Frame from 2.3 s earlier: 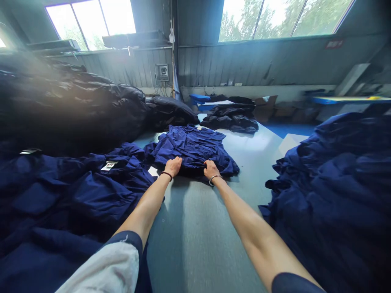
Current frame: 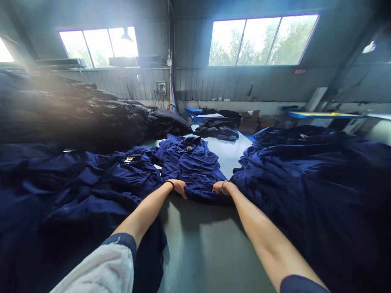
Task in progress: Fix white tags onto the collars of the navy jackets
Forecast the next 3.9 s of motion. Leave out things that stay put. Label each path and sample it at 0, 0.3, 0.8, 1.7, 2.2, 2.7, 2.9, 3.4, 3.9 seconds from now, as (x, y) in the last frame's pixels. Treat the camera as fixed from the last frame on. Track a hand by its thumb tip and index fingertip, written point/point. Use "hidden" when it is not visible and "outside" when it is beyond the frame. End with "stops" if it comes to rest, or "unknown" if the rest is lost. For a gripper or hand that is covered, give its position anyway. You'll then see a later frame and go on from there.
navy jacket with white collar tag: (195, 173) (194, 172) (194, 177) (196, 193) (201, 227) (201, 232) (199, 225) (196, 218) (197, 242)
left hand: (185, 199)/(185, 196) (188, 178)/(185, 179) (177, 165)/(172, 160) (184, 178)/(180, 171) (186, 203)/(182, 192) (193, 190)/(189, 187) (192, 180)/(191, 177) (190, 176)/(192, 174) (190, 189)/(191, 186)
right hand: (215, 189)/(214, 190) (207, 185)/(208, 183) (214, 156)/(215, 151) (206, 181)/(207, 176) (214, 205)/(215, 198) (212, 189)/(210, 187) (205, 177)/(203, 177) (201, 177)/(199, 175) (201, 189)/(200, 187)

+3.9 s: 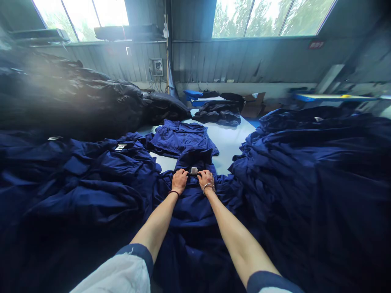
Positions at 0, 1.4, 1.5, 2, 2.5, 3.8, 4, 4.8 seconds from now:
left hand: (187, 177)/(188, 174) (187, 179)/(191, 176) (188, 178)/(191, 177) (191, 179)/(190, 177) (190, 178)/(191, 176) (192, 181)/(192, 181) stops
right hand: (199, 176)/(198, 174) (202, 178)/(198, 179) (202, 178)/(197, 179) (199, 178)/(199, 176) (200, 178)/(198, 178) stops

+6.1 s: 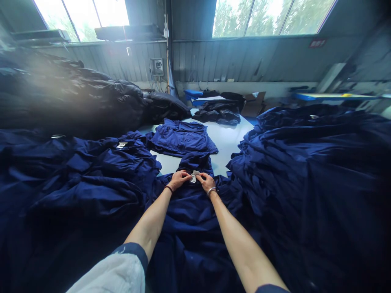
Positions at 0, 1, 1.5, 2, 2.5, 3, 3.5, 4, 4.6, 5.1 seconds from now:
navy jacket with white collar tag: (192, 228) (192, 228) (192, 228) (192, 228) (192, 228) (192, 228) (193, 214) (193, 227) (195, 223) (196, 227)
right hand: (196, 175)/(197, 176) (197, 175)/(197, 177) (195, 176)/(197, 176) (200, 171)/(197, 177) (199, 174)/(197, 177) (197, 177)/(197, 174) (198, 175)/(198, 171) (204, 185)/(207, 173) (207, 186)/(211, 171) (207, 186)/(207, 182)

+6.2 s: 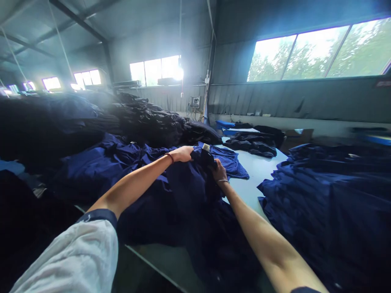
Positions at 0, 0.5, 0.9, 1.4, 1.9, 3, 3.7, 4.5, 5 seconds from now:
navy jacket with white collar tag: (205, 213) (168, 203) (154, 199) (168, 194) (171, 198) (152, 184) stops
navy jacket with white collar tag: (225, 160) (225, 160) (225, 160) (225, 160) (225, 160) (216, 157) (217, 160) (217, 159) (218, 156)
left hand: (192, 161)/(194, 159) (150, 148)/(153, 148) (136, 140)/(139, 140) (156, 140)/(158, 140) (160, 154)/(162, 151) (198, 159)/(201, 158) (207, 166)/(208, 168) (207, 163)/(209, 162) (211, 155)/(211, 155)
right hand: (209, 165)/(210, 163) (172, 155)/(175, 153) unknown

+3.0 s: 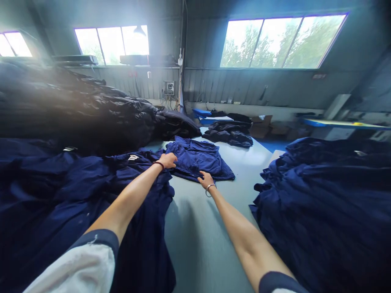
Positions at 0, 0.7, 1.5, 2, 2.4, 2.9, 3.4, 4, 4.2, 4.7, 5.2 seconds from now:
navy jacket with white collar tag: (197, 159) (197, 160) (197, 159) (199, 155) (203, 158) (205, 167) (212, 188) (208, 202) (208, 207) (213, 251) (217, 268)
left hand: (174, 166)/(178, 163) (187, 170)/(188, 172) (187, 165)/(189, 163) (191, 156)/(191, 155) (198, 150)/(199, 150) (194, 183)/(195, 186) (196, 222)/(196, 217) (205, 186)/(199, 176) (204, 192)/(197, 181) (208, 233)/(199, 211) (204, 224)/(200, 219)
right hand: (199, 178)/(199, 172) (207, 176)/(206, 175) (211, 171)/(208, 171) (209, 169)/(209, 162) (220, 161)/(216, 157) (224, 188)/(220, 191) (223, 212)/(233, 218) (216, 186)/(218, 180) (216, 191)/(219, 185) (226, 226)/(229, 216) unknown

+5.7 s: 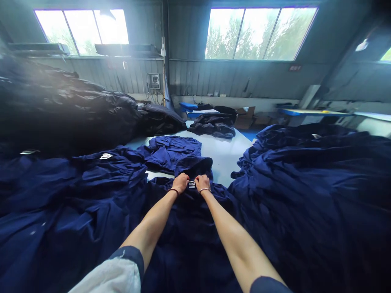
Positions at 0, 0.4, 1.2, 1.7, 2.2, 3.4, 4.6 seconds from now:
navy jacket with white collar tag: (191, 232) (191, 244) (190, 260) (190, 263) stops
left hand: (187, 182)/(189, 181) (186, 189)/(186, 187) (185, 196)/(187, 193) (188, 196)/(185, 193) (190, 196)/(188, 195) (189, 194)/(189, 198) (193, 201)/(192, 202)
right hand: (196, 181)/(195, 181) (196, 188)/(195, 187) (198, 193)/(197, 192) (196, 195)/(195, 193) (196, 194)/(196, 193) (195, 194)/(195, 195) (201, 191)/(196, 197)

